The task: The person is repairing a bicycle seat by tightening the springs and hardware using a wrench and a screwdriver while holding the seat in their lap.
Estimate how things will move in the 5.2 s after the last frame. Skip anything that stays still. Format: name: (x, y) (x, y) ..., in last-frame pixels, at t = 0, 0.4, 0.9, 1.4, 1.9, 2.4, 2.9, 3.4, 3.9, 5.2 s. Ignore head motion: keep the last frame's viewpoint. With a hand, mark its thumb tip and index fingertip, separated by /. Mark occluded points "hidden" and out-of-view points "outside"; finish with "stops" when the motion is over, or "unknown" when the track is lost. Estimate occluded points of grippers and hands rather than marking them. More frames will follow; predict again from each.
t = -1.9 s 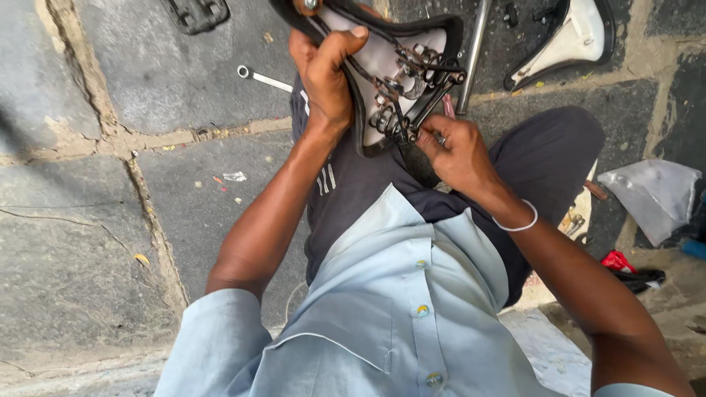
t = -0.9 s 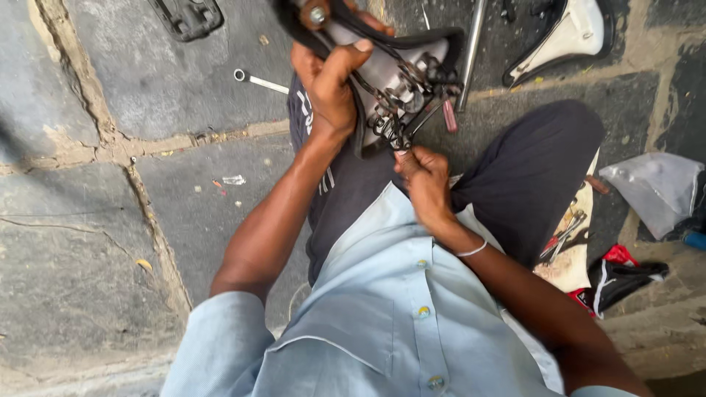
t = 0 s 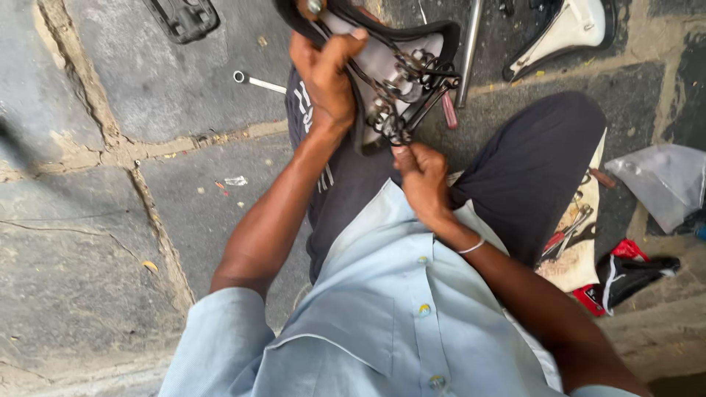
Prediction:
black bicycle seat with springs: (382, 66) (376, 60) (382, 60) (387, 69) (370, 62) (373, 61) (378, 63) (369, 59) (366, 56) (386, 72)
silver open-end wrench: (398, 142) (413, 125) (403, 137) (415, 128) (398, 140) (409, 124) (389, 143) (407, 127) (402, 143) (414, 133)
left hand: (354, 36)/(348, 34) (342, 28)/(331, 30) (352, 34)/(338, 30) (358, 45)/(355, 31) (332, 36)/(333, 33) (345, 34)/(336, 29) (344, 30)/(334, 31) (340, 31)/(330, 30) (333, 24)/(330, 27) (357, 32)/(350, 24)
right hand: (400, 139)/(400, 156) (421, 126)/(428, 126) (401, 146)/(402, 161) (420, 135)/(429, 138) (399, 143)/(402, 160) (418, 126)/(423, 126) (390, 149)/(392, 174) (416, 127)/(426, 129) (408, 145)/(414, 163) (423, 138)/(432, 139)

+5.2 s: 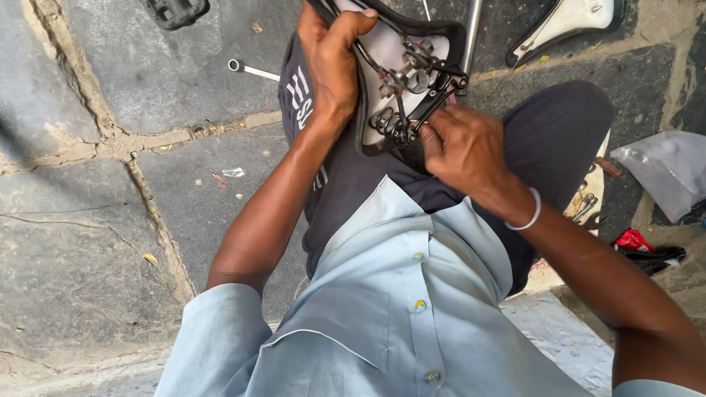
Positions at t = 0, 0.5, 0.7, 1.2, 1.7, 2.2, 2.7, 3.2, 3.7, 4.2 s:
black bicycle seat with springs: (388, 61) (384, 63) (382, 69) (387, 64) (385, 59) (321, 46) (327, 81) (344, 86) (308, 45) (318, 44)
silver open-end wrench: (418, 124) (404, 143) (400, 146) (415, 127) (409, 139) (439, 135) (478, 108) (455, 92) (454, 82) (430, 62)
left hand: (357, 20)/(350, 10) (363, 21)/(351, 17) (354, 24)/(345, 22) (366, 24)/(355, 12) (361, 23)/(353, 11) (291, 14)/outside (319, 95)/(305, 36) (345, 102)/(333, 42) (261, 14)/(256, 8) (275, 5)/outside
right hand: (427, 129)/(436, 130) (406, 143)/(408, 166) (404, 148)/(402, 171) (429, 129)/(432, 129) (413, 141)/(417, 152) (451, 139)/(459, 149) (489, 116)/(489, 108) (497, 98)/(479, 83) (464, 94)/(455, 101) (439, 68)/(433, 78)

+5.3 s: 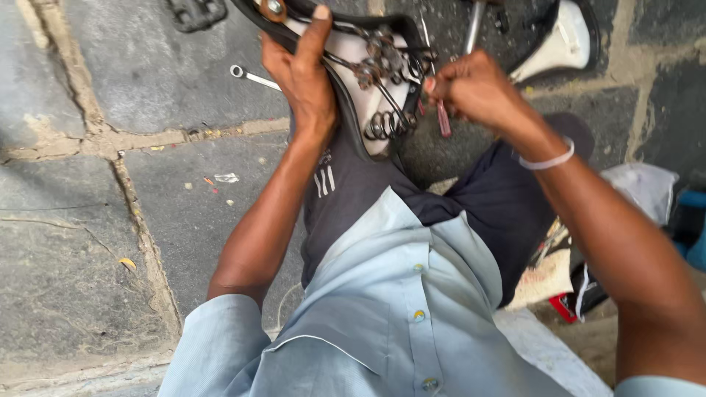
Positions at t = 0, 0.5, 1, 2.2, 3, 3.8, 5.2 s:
black bicycle seat with springs: (351, 60) (360, 62) (355, 57) (360, 63) (365, 70) (359, 71) (369, 64)
silver open-end wrench: (422, 83) (421, 87) (427, 82) (436, 86) (440, 96) (434, 102) (442, 102)
left hand: (316, 13)/outside (334, 18)/outside (315, 9)/outside (332, 13)/(322, 4) (342, 16)/(334, 21) (328, 25)/(320, 17) (342, 16)/(327, 7)
right hand: (427, 81)/(428, 97) (428, 99)/(426, 113) (428, 82)/(435, 96) (441, 91)/(440, 100) (446, 101)/(453, 110) (438, 104)/(440, 119) (453, 114)/(450, 96)

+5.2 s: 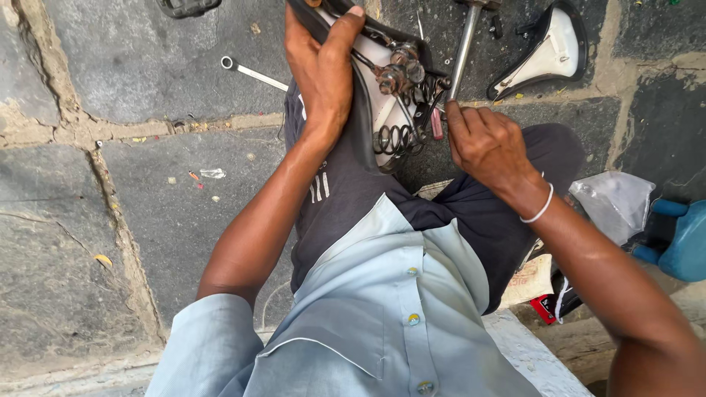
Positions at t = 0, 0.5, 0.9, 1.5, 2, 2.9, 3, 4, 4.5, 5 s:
black bicycle seat with springs: (375, 66) (379, 69) (378, 69) (376, 68) (362, 63) (372, 74) (372, 71) (374, 76) (377, 78) (410, 138)
silver open-end wrench: (443, 107) (428, 110) (425, 115) (433, 120) (459, 134) (434, 113) (436, 109) (430, 108) (435, 143) (518, 94)
left hand: (351, 17)/(334, 6) (360, 20)/outside (357, 10)/(336, 1) (359, 11)/(343, 7) (340, 12)/(325, 3) (355, 25)/(340, 12) (356, 25)/(340, 10) (358, 37)/(341, 18) (362, 40)/(339, 13) (433, 107)/(416, 56)
right hand: (453, 120)/(451, 102) (445, 140)/(444, 114) (440, 125)/(445, 118) (442, 129)/(449, 111) (473, 145)/(473, 136) (435, 117)/(435, 130) (436, 115)/(434, 130) (438, 118)/(447, 144) (442, 147)/(441, 173) (535, 113)/(532, 105)

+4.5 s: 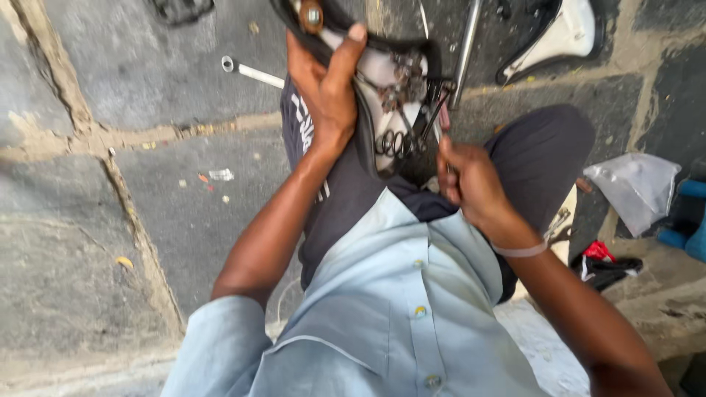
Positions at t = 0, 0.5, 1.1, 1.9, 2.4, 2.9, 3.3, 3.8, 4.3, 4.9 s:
black bicycle seat with springs: (373, 72) (409, 133) (422, 171) (427, 180) (431, 181) (435, 179) (440, 183) (438, 188) stops
silver open-end wrench: (439, 135) (520, 82) (462, 105) (484, 113) (488, 124) (499, 120) (496, 130) (493, 138) (519, 127) (491, 143)
left hand: (354, 32)/(330, 5) (431, 99)/(412, 46) (453, 145)/(427, 113) (461, 160)/(441, 125) (463, 161)/(449, 124) (469, 165)/(457, 124) (473, 166)/(465, 124) (470, 171)/(462, 130) stops
right hand: (447, 138)/(446, 165) (539, 102)/(536, 93) (494, 100)/(498, 86) (493, 120)/(516, 100) (505, 129)/(531, 111) (492, 135)/(517, 118) (517, 135)/(548, 118) (508, 132)/(535, 115) (531, 143)/(565, 126) (516, 134)/(535, 117)

